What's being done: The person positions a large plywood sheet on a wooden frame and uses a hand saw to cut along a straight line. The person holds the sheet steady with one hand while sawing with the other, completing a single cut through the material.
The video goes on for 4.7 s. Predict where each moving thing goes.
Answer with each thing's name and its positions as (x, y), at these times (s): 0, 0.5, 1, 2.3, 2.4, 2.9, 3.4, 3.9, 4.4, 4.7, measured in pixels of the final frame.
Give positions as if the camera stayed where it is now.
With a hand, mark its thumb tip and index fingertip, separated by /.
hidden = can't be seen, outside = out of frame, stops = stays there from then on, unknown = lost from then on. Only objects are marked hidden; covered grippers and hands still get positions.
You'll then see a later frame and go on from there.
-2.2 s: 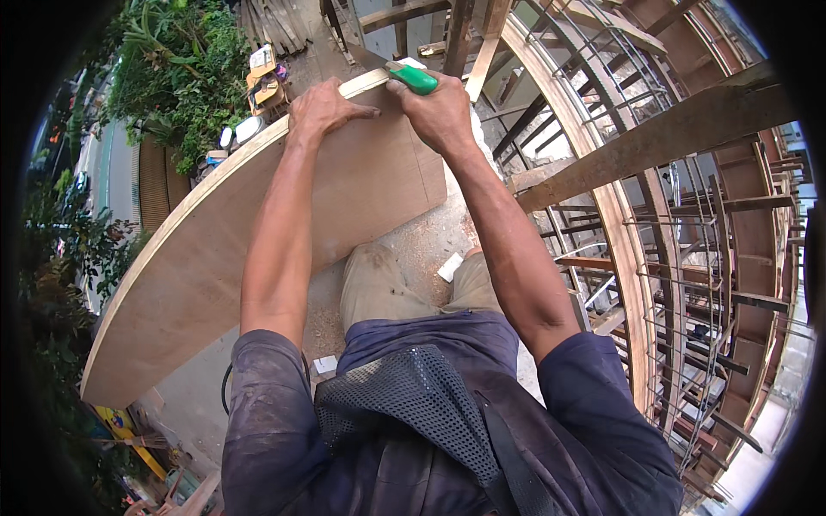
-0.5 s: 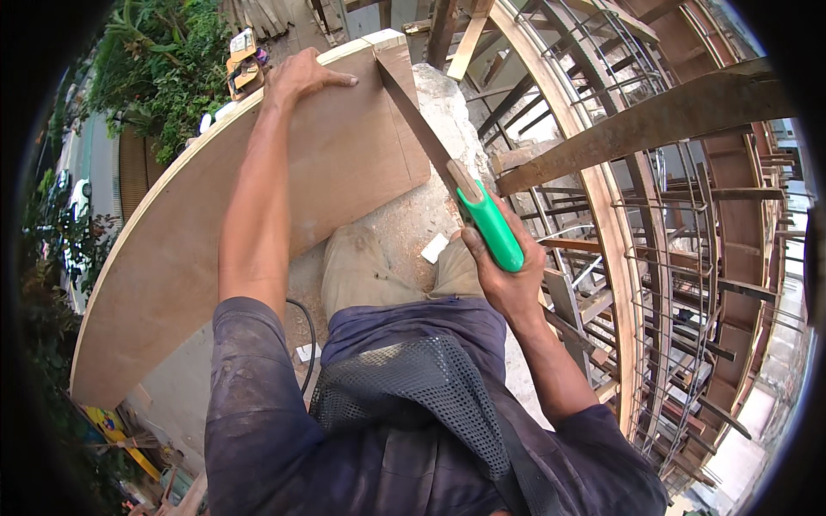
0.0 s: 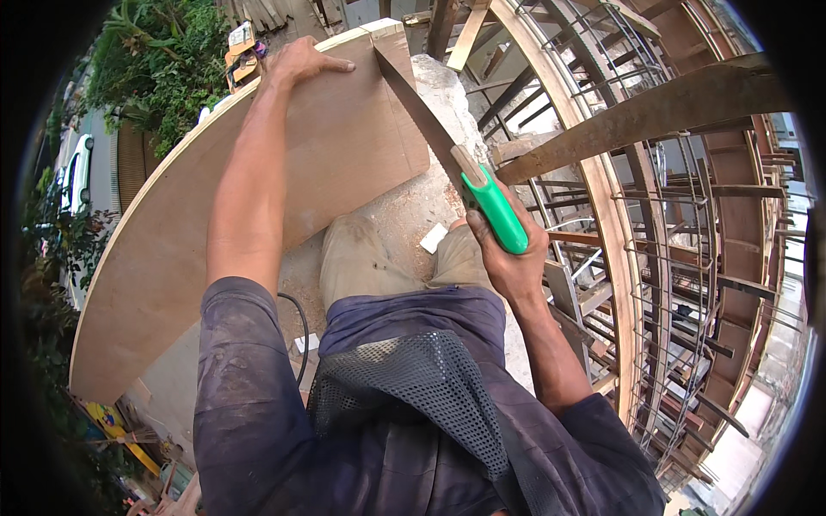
hand saw with green handle: (449, 152) (406, 47) (412, 49) (481, 216) (465, 187) (434, 129) (447, 94) (472, 190) (440, 135) (436, 97)
large plywood sheet: (217, 204) (232, 200) (236, 190) (213, 208) (216, 204) (217, 227) (225, 221) (225, 201) (221, 204) (226, 192)
left hand: (354, 74)/(318, 59) (373, 77)/(334, 54) (374, 76)/(332, 55) (351, 71)/(314, 58) (352, 76)/(313, 60) (365, 82)/(324, 61) (373, 82)/(327, 59) (360, 75)/(323, 58) (360, 76)/(321, 57) (372, 71)/(330, 50)
right hand: (466, 212)/(483, 172) (410, 90)/(425, 72) (419, 100)/(434, 76) (503, 289)/(525, 248) (485, 252)/(506, 209) (448, 187)/(465, 153) (449, 115)/(460, 92) (486, 247)/(506, 206) (441, 190)/(460, 155) (438, 142)/(455, 114)

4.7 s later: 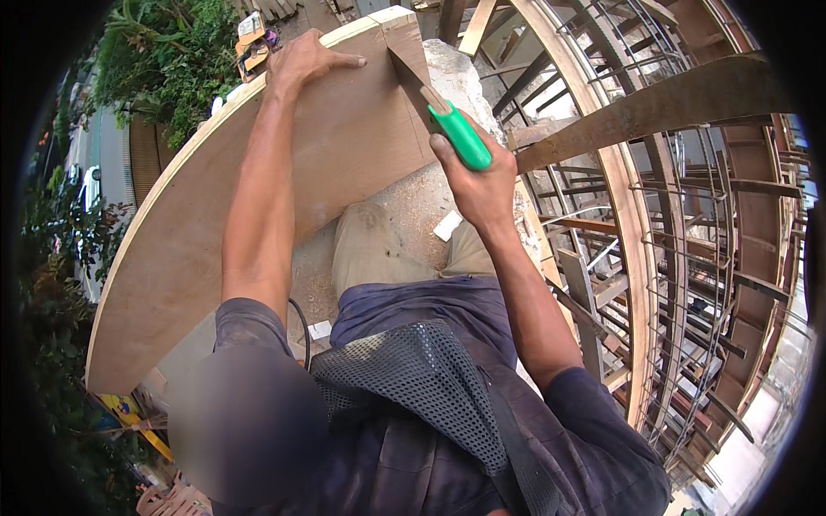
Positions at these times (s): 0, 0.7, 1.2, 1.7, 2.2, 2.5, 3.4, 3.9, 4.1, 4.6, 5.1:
hand saw with green handle: (426, 95) (437, 103) (446, 166) (426, 128) (426, 90) (453, 177) (486, 148) (462, 161) (446, 137) (416, 107) (416, 105)
large plywood sheet: (226, 200) (243, 201) (233, 219) (217, 233) (233, 212) (231, 204) (245, 201) (251, 152) (248, 131) (260, 114) (274, 126)
left hand: (364, 70)/(322, 51) (373, 81)/(329, 54) (366, 86)/(324, 61) (361, 79)/(318, 57) (375, 78)/(330, 54) (358, 72)/(318, 48) (369, 79)/(327, 57) (355, 43)/(328, 37) (347, 36)/(325, 37) (342, 37)/(316, 42) (352, 66)/(324, 53)
right hand: (430, 142)/(448, 112) (446, 150)/(459, 122) (454, 233)/(475, 195) (439, 186)/(458, 143) (422, 128)/(434, 103) (463, 238)/(482, 198) (503, 212)/(517, 173) (485, 240)/(502, 203) (466, 208)/(484, 172) (432, 163)/(447, 132) (433, 154)/(446, 126)

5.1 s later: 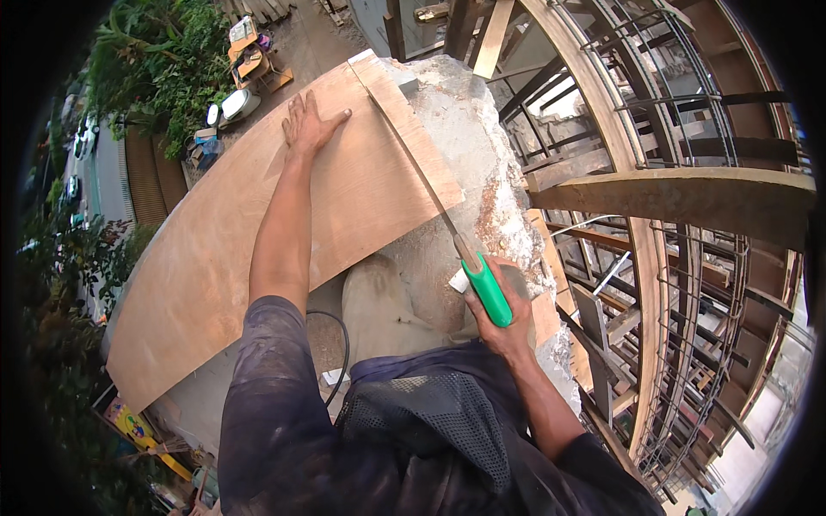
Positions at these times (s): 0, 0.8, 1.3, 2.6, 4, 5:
hand saw with green handle: (447, 219) (436, 212) (418, 187) (416, 178) (447, 265) (453, 290)
right hand: (469, 297)/(487, 259) (455, 277)/(472, 241) (437, 252)/(453, 216) (432, 229)/(448, 196) (460, 306)/(472, 279) (463, 330)/(478, 303)

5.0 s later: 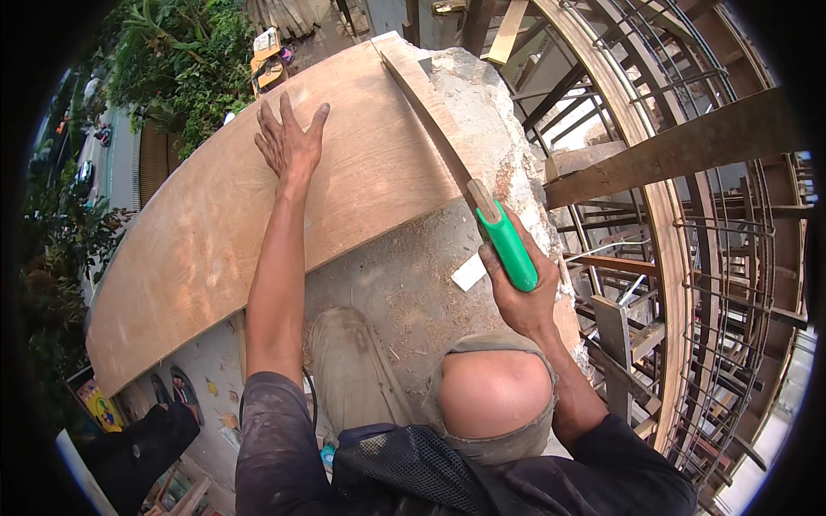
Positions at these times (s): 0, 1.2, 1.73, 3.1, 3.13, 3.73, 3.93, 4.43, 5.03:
hand saw with green handle: (462, 178) (433, 156) (460, 183) (481, 212) (486, 219) (508, 245) (527, 276) (499, 247) (519, 281)
large plywood sheet: (250, 204) (274, 188) (279, 181) (288, 190) (289, 192) (279, 217) stops
left hand: (327, 108)/(280, 92) (334, 67)/(307, 68) (341, 67)/(314, 71) (357, 78)/(326, 79) (358, 80)/(326, 81) (410, 166)/(374, 140) unknown
right hand: (479, 248)/(502, 202) (458, 231)/(476, 186) (483, 262)/(498, 226) (501, 290)/(518, 257) (507, 296)/(524, 263) (525, 311)/(540, 279) (539, 345)/(556, 316) (515, 310)/(528, 281) (533, 350)/(554, 316)

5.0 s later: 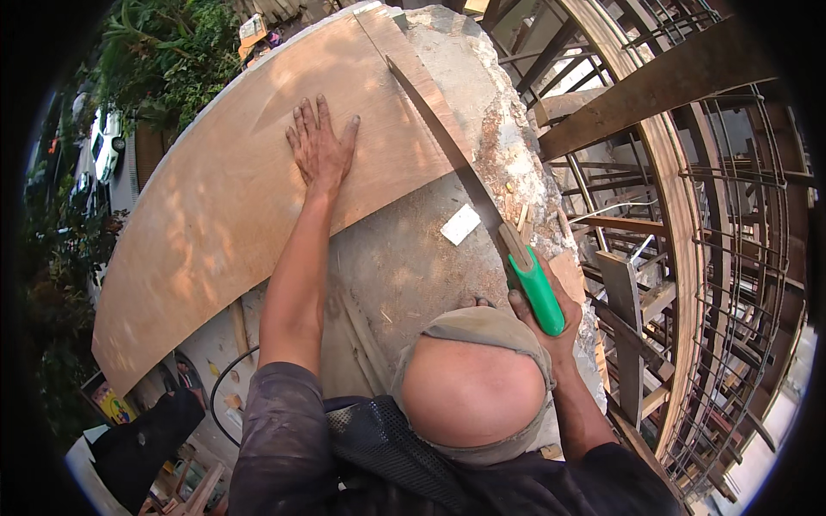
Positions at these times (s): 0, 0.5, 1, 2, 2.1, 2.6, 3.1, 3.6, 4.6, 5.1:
hand saw with green handle: (480, 199) (445, 176) (462, 192) (446, 116) (434, 106) (458, 157) (477, 202) (460, 183) (469, 173) (437, 141)
right hand: (506, 284)/(528, 241) (465, 256)/(484, 212) (486, 266)/(504, 223) (461, 175)/(475, 141) (448, 163)/(462, 134) (474, 221)/(489, 182) (493, 269)/(508, 234) (477, 252)/(494, 216) (501, 257)/(518, 210) (464, 205)/(481, 163)

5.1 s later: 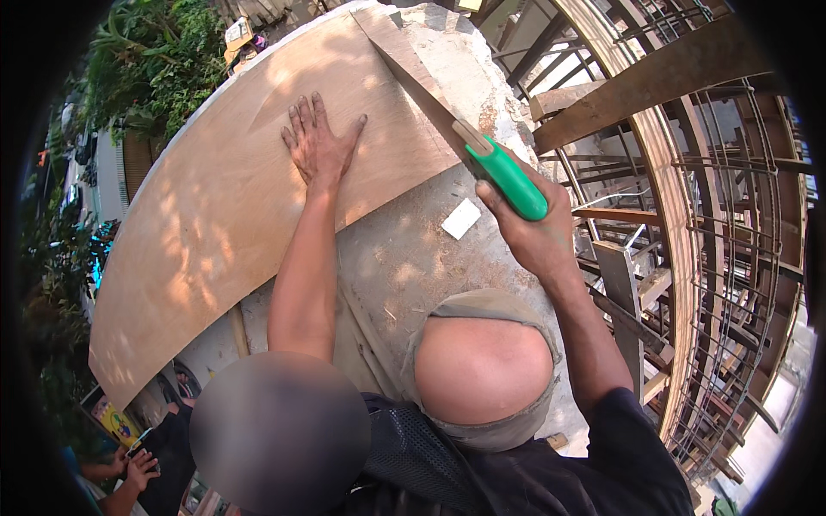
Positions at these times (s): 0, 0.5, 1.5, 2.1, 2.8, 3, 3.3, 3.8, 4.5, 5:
hand saw with green handle: (452, 129) (438, 132) (513, 161) (522, 234) (560, 101) (506, 182) (540, 250) (494, 176) (469, 152) (475, 150)
right hand: (481, 191)/(494, 151) (461, 176)/(473, 144) (549, 257)/(564, 203) (551, 342)/(579, 242) (582, 252)/(599, 158) (518, 272)/(537, 208) (560, 352)/(580, 293) (525, 266)/(536, 215) (492, 226)/(500, 185) (496, 218)/(507, 177)

